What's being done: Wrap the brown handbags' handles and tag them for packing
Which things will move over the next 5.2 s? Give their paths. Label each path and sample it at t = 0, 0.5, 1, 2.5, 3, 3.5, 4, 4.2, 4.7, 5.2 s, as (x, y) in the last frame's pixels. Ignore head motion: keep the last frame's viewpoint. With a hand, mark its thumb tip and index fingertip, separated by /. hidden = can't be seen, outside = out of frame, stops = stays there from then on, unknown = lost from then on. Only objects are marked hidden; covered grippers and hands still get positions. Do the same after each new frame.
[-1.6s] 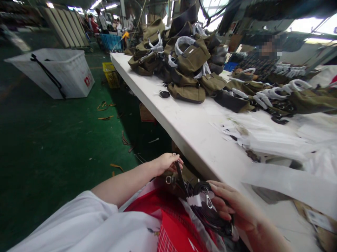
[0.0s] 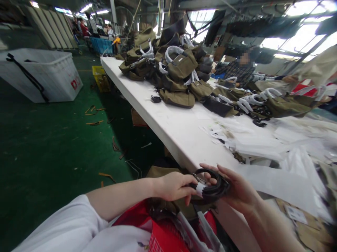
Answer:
coiled black strap with white tie: (210, 185) (197, 173) (193, 176) (193, 171) (191, 172) (188, 186) (197, 185) (200, 188) (197, 194) (197, 188)
left hand: (200, 195)/(201, 194) (187, 162)/(185, 173) (183, 163)/(186, 173) (197, 178)/(192, 176) (192, 177)/(190, 177) (192, 185)/(185, 189) (193, 192)/(193, 191) (194, 197)/(189, 193) (195, 206)/(190, 196) (199, 194)/(197, 196)
right hand: (215, 167)/(203, 164) (206, 170)/(211, 156) (206, 172)/(204, 171) (194, 183)/(191, 180) (199, 191)/(192, 177) (196, 190)/(191, 185) (218, 182)/(205, 191) (217, 181)/(211, 189) (204, 189)/(208, 205) (202, 175)/(193, 169)

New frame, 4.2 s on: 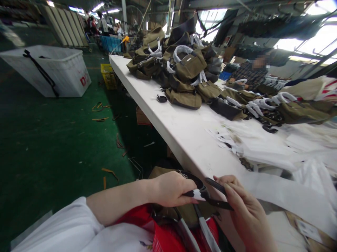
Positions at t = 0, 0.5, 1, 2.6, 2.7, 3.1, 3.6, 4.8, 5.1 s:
coiled black strap with white tie: (206, 194) (204, 200) (204, 194) (200, 179) (198, 175) (199, 175) (199, 178) (203, 199) (203, 201)
left hand: (200, 203)/(195, 198) (201, 213)/(196, 202) (207, 201)/(203, 202) (194, 158)/(188, 169) (189, 155)/(185, 165) (191, 157)/(188, 168) (194, 164)/(189, 171) (209, 184)/(206, 183) (206, 176)/(200, 185)
right hand: (226, 188)/(219, 196) (212, 196)/(214, 213) (210, 181)/(200, 173) (221, 181)/(198, 181) (213, 185)/(197, 180) (201, 187)/(197, 181) (201, 195)/(193, 180) (224, 183)/(202, 196) (222, 185)/(202, 202)

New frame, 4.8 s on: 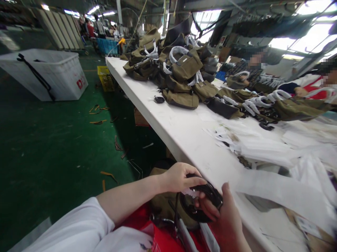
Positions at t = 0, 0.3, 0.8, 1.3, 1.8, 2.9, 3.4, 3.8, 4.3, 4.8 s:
coiled black strap with white tie: (201, 200) (201, 201) (200, 201) (207, 203) (204, 202) (214, 206) (212, 202) (215, 198) stops
left hand: (207, 183)/(204, 183) (203, 176)/(198, 185) (205, 182)/(195, 182) (195, 192)/(195, 192) (203, 195)/(196, 190) (194, 206)/(197, 199) (203, 199)/(199, 188) (202, 190)/(203, 186) (204, 187)/(198, 190) (205, 181)/(207, 197)
right hand: (222, 182)/(200, 197) (220, 184)/(200, 202) (216, 187)/(205, 202) (219, 187)/(218, 202) (217, 188)/(215, 202) (227, 192)/(226, 209) (228, 193)/(226, 209) (241, 191)/(224, 203) (243, 191)/(221, 199) (244, 193)/(222, 200)

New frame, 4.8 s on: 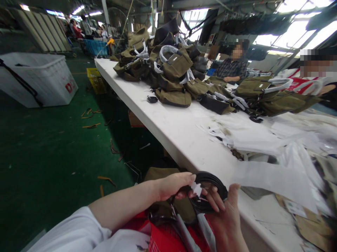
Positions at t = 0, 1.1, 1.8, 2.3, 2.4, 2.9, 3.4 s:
olive-brown handbag with wrapped handles: (170, 206) (170, 206) (170, 206) (170, 206) (170, 206) (176, 190) (178, 190)
coiled black strap with white tie: (209, 191) (200, 214) (205, 226) (201, 218) (202, 216) (171, 150) (158, 153)
left hand: (197, 175)/(201, 191) (192, 207)/(194, 201) (206, 216)/(204, 213) (202, 212)/(200, 206) (203, 209)/(200, 204) (170, 149)/(168, 154) (159, 152)/(158, 155)

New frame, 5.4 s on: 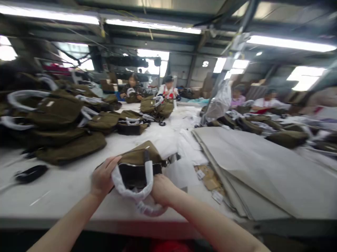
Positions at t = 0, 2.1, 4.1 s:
olive-brown handbag with wrapped handles: (137, 167) (141, 174) (141, 174)
grey-white stuffing paper sheet: (263, 172) (260, 199) (211, 171)
grey-white stuffing paper sheet: hidden (324, 179) (296, 177)
left hand: (117, 167)/(123, 158) (233, 201)/(219, 186) (207, 204)/(208, 195)

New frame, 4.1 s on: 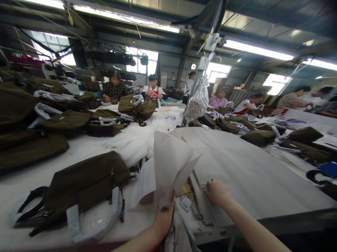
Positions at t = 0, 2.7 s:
grey-white stuffing paper sheet: (171, 175) (179, 173)
grey-white stuffing paper sheet: (253, 175) (214, 197)
left hand: (170, 211)/(173, 200) (180, 200)/(172, 194)
right hand: (207, 189)/(209, 187) (221, 192)/(222, 188)

